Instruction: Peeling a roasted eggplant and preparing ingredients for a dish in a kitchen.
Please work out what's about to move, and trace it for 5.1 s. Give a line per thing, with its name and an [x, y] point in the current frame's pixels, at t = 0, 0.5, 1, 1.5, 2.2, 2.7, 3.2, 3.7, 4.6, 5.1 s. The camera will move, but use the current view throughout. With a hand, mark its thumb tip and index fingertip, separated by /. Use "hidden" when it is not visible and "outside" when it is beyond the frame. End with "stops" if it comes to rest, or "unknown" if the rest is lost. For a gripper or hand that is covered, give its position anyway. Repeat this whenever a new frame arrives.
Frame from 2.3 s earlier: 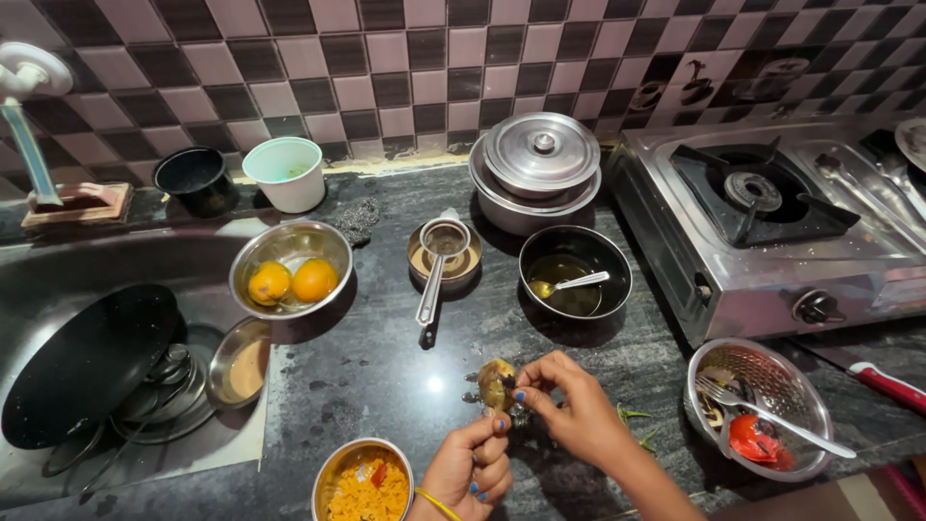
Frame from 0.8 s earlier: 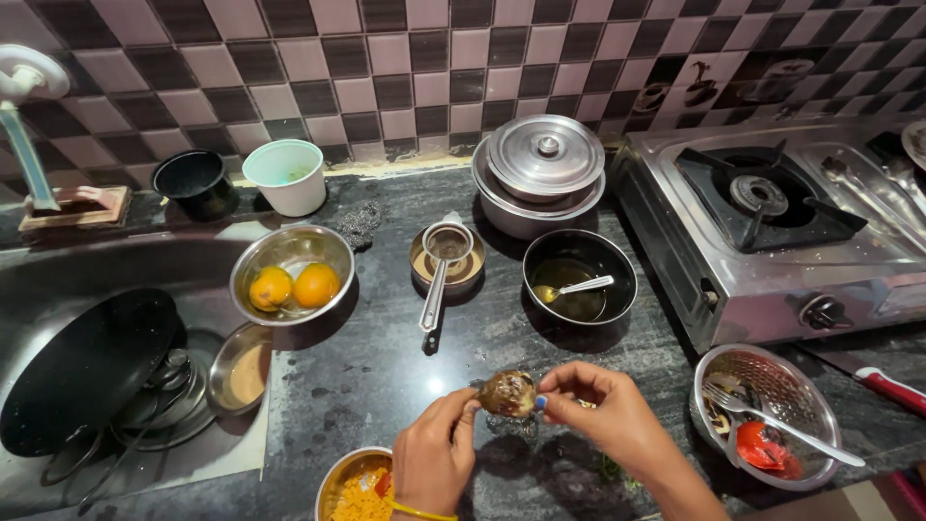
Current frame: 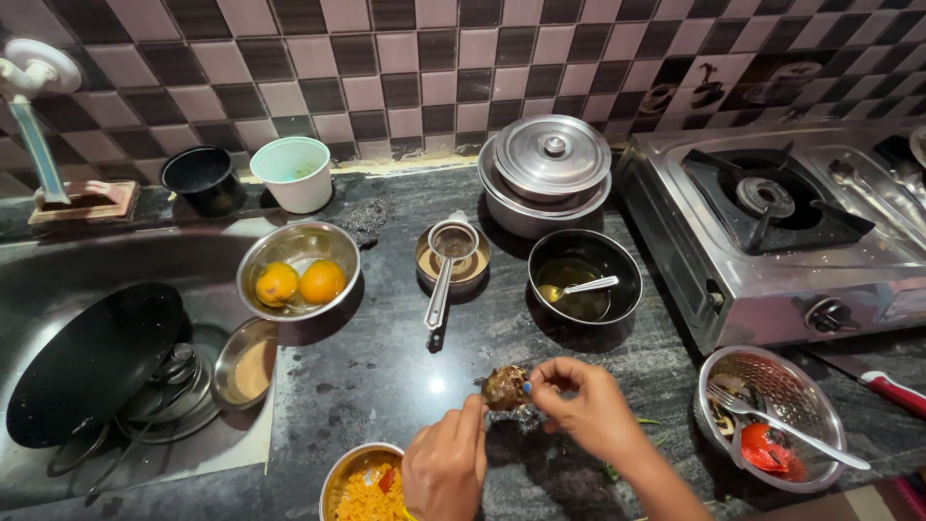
left hand: [485, 414]/[475, 395] [486, 419]/[477, 408] [471, 420]/[462, 407] [482, 421]/[472, 405] [484, 417]/[476, 400] [487, 416]/[479, 401] [482, 413]/[474, 402] [471, 401]/[480, 401] [494, 420]/[508, 428] [493, 412]/[505, 425]
right hand: [531, 388]/[529, 388] [500, 423]/[510, 407] [542, 395]/[540, 383] [520, 400]/[519, 386] [535, 397]/[535, 390] [551, 381]/[541, 367] [519, 396]/[527, 380] [557, 395]/[555, 373] [535, 397]/[522, 353] [549, 405]/[553, 390]

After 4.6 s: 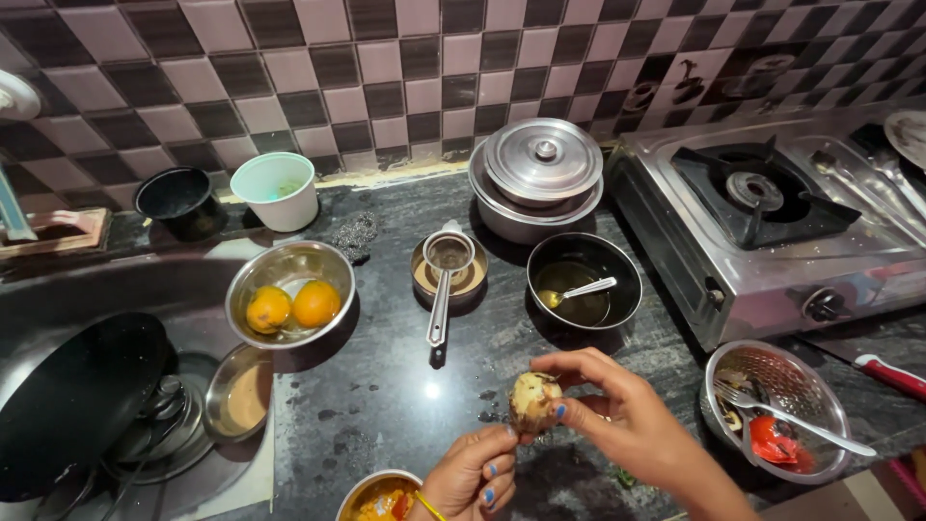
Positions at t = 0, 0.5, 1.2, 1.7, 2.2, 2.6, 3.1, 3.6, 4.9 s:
roasted eggplant: [534, 401] [535, 404] [545, 411] [516, 404] [552, 395] [703, 375] [718, 390] [739, 382] [739, 382]
steel fork: [794, 421] [794, 421] [794, 421] [794, 421] [794, 421] [763, 407] [882, 406] [856, 403] outside
steel utensil with flat handle: hidden hidden hidden hidden hidden [741, 438] [723, 444] hidden hidden
roasted red tomato: [774, 440] [774, 440] [774, 440] [774, 440] [774, 440] [774, 440] [774, 440] [774, 440] [780, 465]
left hand: [510, 433]/[525, 440] [510, 426]/[522, 437] [529, 442]/[539, 456] [506, 438]/[521, 450] [531, 411]/[527, 407] [694, 380]/[675, 384] [697, 398]/[696, 393] [772, 458]/[771, 432] [759, 458]/[764, 430]
right hand: [556, 410]/[539, 365] [569, 416]/[572, 401] [574, 396]/[567, 391] [575, 378]/[567, 364] [643, 403]/[640, 387] [783, 425]/[783, 390] [905, 428]/[891, 407] [868, 433]/[840, 396] outside

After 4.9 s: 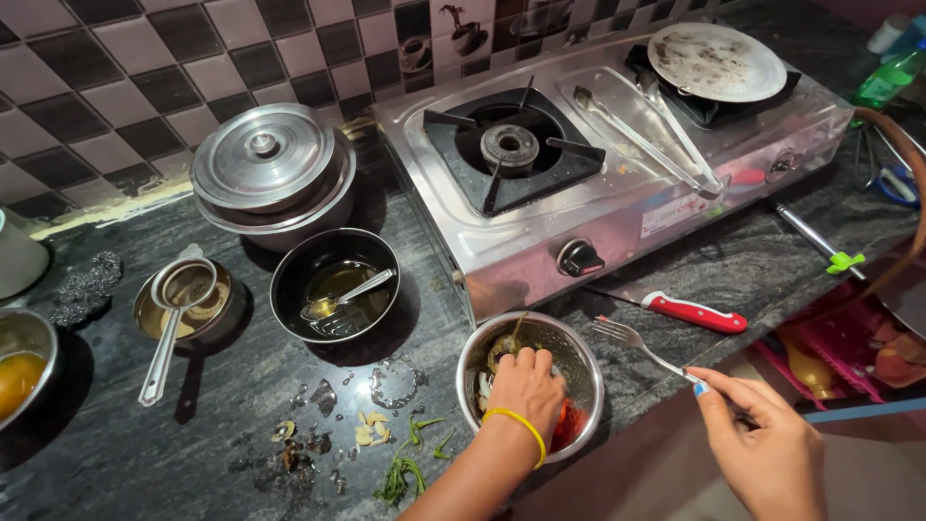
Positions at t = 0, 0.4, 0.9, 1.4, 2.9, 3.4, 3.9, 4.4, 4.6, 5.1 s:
steel fork: [663, 362] [659, 361] [659, 388] [673, 390] [618, 378] [613, 377] [603, 371] [595, 368] [603, 374] [615, 380]
roasted red tomato: [567, 421] [562, 416] [568, 408] [576, 416] [549, 401] [541, 402] stops
large piece of tomato skin: hidden hidden hidden hidden [564, 376] [393, 350] [281, 430] [281, 441] stops
left hand: [538, 422]/[546, 391] [537, 415]/[540, 381] [550, 424]/[556, 426] [547, 426]/[574, 414] [551, 381]/[550, 363] [383, 376]/[371, 356] [261, 438]/[257, 428] [354, 395]/[339, 378] [506, 399]/[498, 379] [526, 391]/[526, 385]
right hand: [702, 388]/[700, 368] [703, 387]/[699, 366] [715, 417]/[708, 393] [728, 422]/[720, 396] [655, 394]/[646, 379] [656, 392]/[647, 376] [648, 386]/[639, 368] [641, 388]/[633, 367] [647, 393]/[639, 373] [659, 402]/[651, 383]

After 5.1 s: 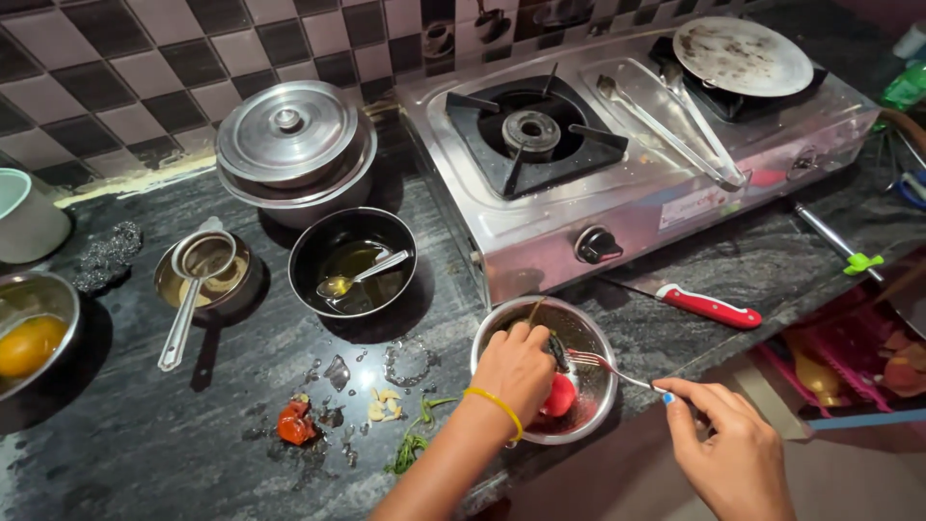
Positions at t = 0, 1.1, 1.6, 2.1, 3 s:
steel fork: [627, 378] [595, 370] [594, 385] [547, 410] [538, 420]
thin strip of tomato skin: hidden [272, 391] [271, 404] [283, 409] hidden
left hand: [537, 385]/[537, 379] [270, 400]/[263, 391] [258, 421]/[239, 418] [216, 443]/[201, 418] outside
right hand: [672, 400]/[664, 382] [636, 395]/[625, 374] [615, 398]/[606, 366] [539, 366]/[532, 334] [284, 440]/[273, 411]

